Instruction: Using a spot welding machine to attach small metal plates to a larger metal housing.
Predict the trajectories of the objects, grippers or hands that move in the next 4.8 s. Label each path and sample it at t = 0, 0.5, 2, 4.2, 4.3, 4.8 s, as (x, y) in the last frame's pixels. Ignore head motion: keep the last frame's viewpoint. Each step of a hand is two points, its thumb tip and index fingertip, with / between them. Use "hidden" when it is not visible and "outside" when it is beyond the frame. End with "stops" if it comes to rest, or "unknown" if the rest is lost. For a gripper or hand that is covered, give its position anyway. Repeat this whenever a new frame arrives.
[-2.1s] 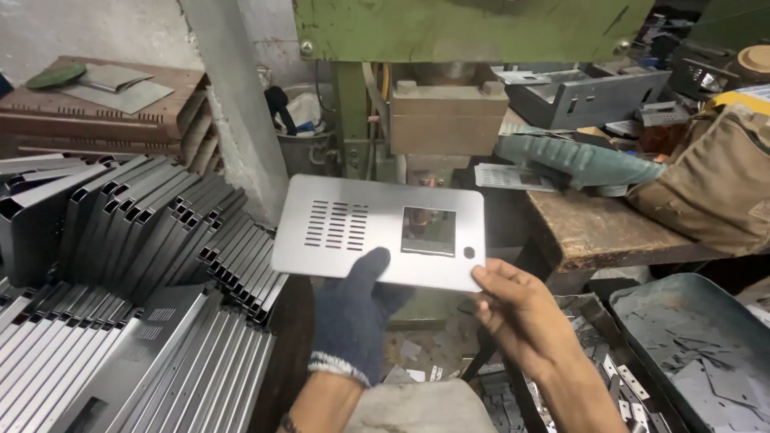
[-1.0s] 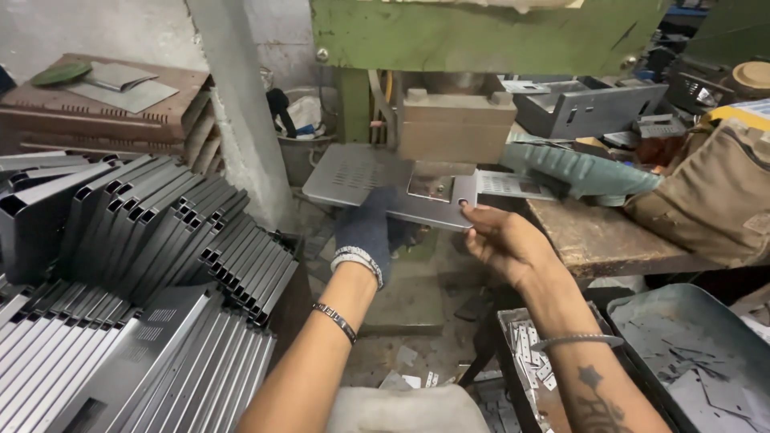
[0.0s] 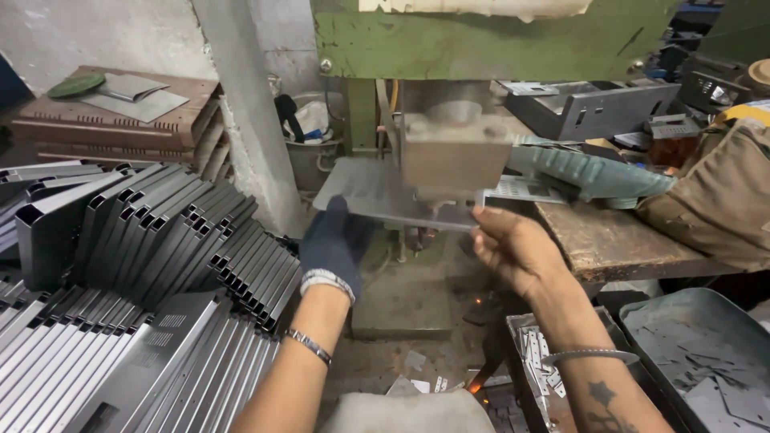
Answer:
vented metal panel with square cutout: (395, 198) (407, 198) (382, 202) (494, 359) (497, 333) (478, 298)
small square metal plate: hidden hidden hidden (606, 309) (543, 324) (478, 333)
left hand: (335, 199)/(346, 191) (354, 207)/(354, 204) (327, 207)/(332, 197) (427, 430)/(441, 392) (451, 386)/(464, 351) (454, 352)/(454, 331)
right hand: (483, 213)/(478, 212) (491, 214)/(486, 216) (465, 215)/(460, 215) (629, 341)/(635, 310) (567, 341)/(570, 305) (489, 338)/(496, 309)

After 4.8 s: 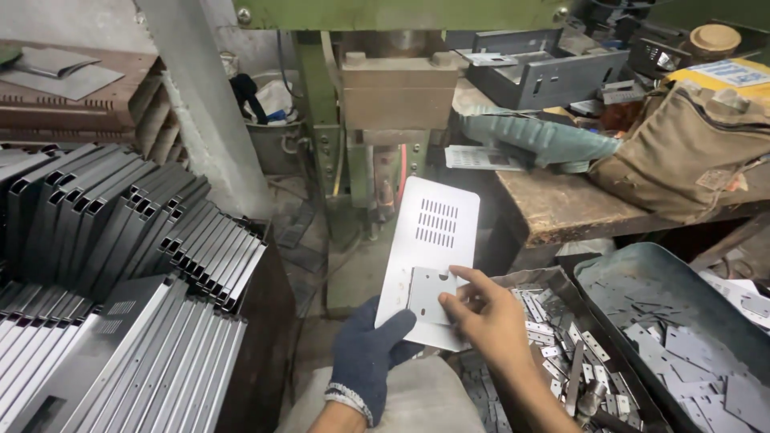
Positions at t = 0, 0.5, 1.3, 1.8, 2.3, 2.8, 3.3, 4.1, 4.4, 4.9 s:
vented metal panel with square cutout: (430, 261) (432, 271) (429, 269) (429, 268) (433, 267) (442, 255) (455, 212) (394, 200) (394, 203) (398, 187)
small square metal plate: (432, 296) (431, 301) (425, 302) (424, 300) (426, 299) (433, 288) (447, 242) (403, 202) (401, 204) (403, 195)
left hand: (407, 315)/(408, 295) (401, 315)/(409, 307) (394, 313)/(398, 304) (390, 310)/(397, 302) (393, 308)/(398, 299) (401, 299)/(401, 286) (413, 250)/(403, 238) (371, 207)/(367, 201) (362, 213)/(368, 213) (360, 210)/(369, 210)
right hand: (442, 299)/(449, 272) (458, 281)/(459, 272) (452, 285)/(457, 273) (454, 283)/(457, 273) (456, 282)/(461, 271) (464, 275)/(471, 263) (478, 226)/(478, 216) (422, 179)/(420, 177) (424, 183)/(419, 182) (428, 181)/(433, 179)

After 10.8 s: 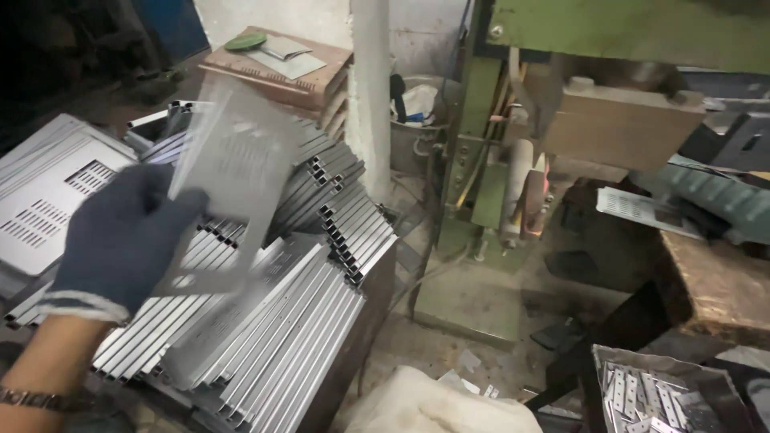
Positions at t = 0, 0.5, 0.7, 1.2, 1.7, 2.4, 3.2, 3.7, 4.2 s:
vented metal panel with square cutout: (229, 186) (448, 220) (478, 225) (472, 258) (472, 261) (475, 276) (482, 289) (480, 302) (482, 303)
small metal hinge with holes: hidden hidden hidden hidden (659, 397) (578, 354) (537, 369) (551, 344) (546, 364)
left hand: (216, 215)/(200, 200) (435, 249)/(455, 231) (467, 259)/(481, 239) (464, 291)/(477, 279) (466, 296)/(478, 281) (472, 307)/(485, 296) (475, 321)/(485, 304) (472, 323)/(484, 309) (473, 325)/(483, 310)

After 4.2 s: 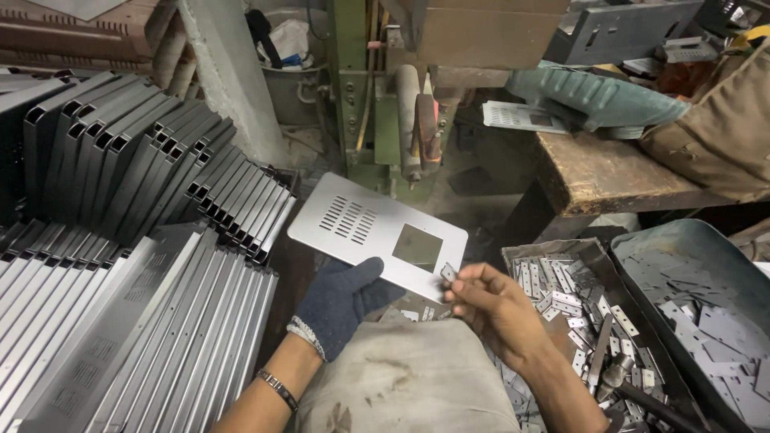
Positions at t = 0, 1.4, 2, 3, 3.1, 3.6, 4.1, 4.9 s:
vented metal panel with square cutout: (378, 237) (378, 240) (392, 235) (381, 226) (382, 225) (382, 225) (388, 221) (392, 103)
small metal hinge with holes: (448, 275) (449, 246) (424, 263) (416, 251) (418, 250) (422, 248) (429, 245) (439, 119)
left hand: (373, 262)/(382, 244) (379, 265)/(390, 248) (384, 269)/(396, 256) (367, 257)/(376, 231) (369, 258)/(376, 228) (374, 259)/(386, 232) (381, 257)/(394, 237) (384, 122)/(394, 120)
right hand: (460, 286)/(459, 278) (458, 251)/(447, 248) (433, 274)/(435, 264) (448, 277)/(443, 267) (449, 276)/(445, 265) (456, 269)/(450, 258) (464, 266)/(458, 255) (483, 135)/(485, 136)

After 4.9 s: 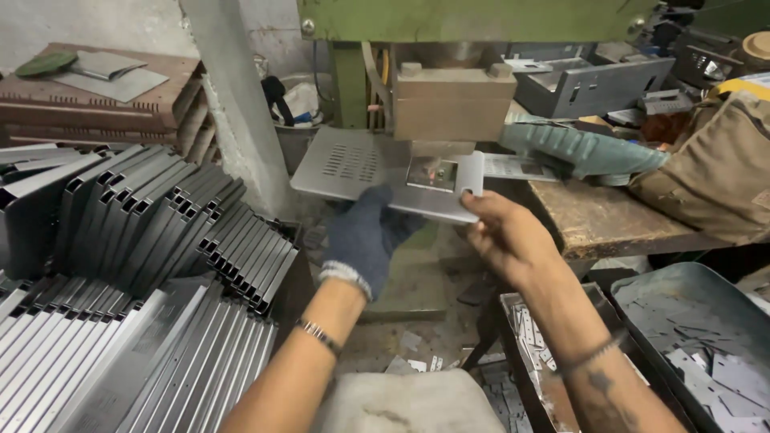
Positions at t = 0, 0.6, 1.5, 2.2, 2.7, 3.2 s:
vented metal panel with square cutout: (387, 174) (389, 184) (409, 181) (407, 180) (404, 186) (385, 171)
left hand: (380, 192)/(390, 189) (390, 192)/(390, 186) (344, 182)/(348, 176) (344, 182)/(348, 175) (345, 183)/(349, 178) (341, 175)/(347, 168)

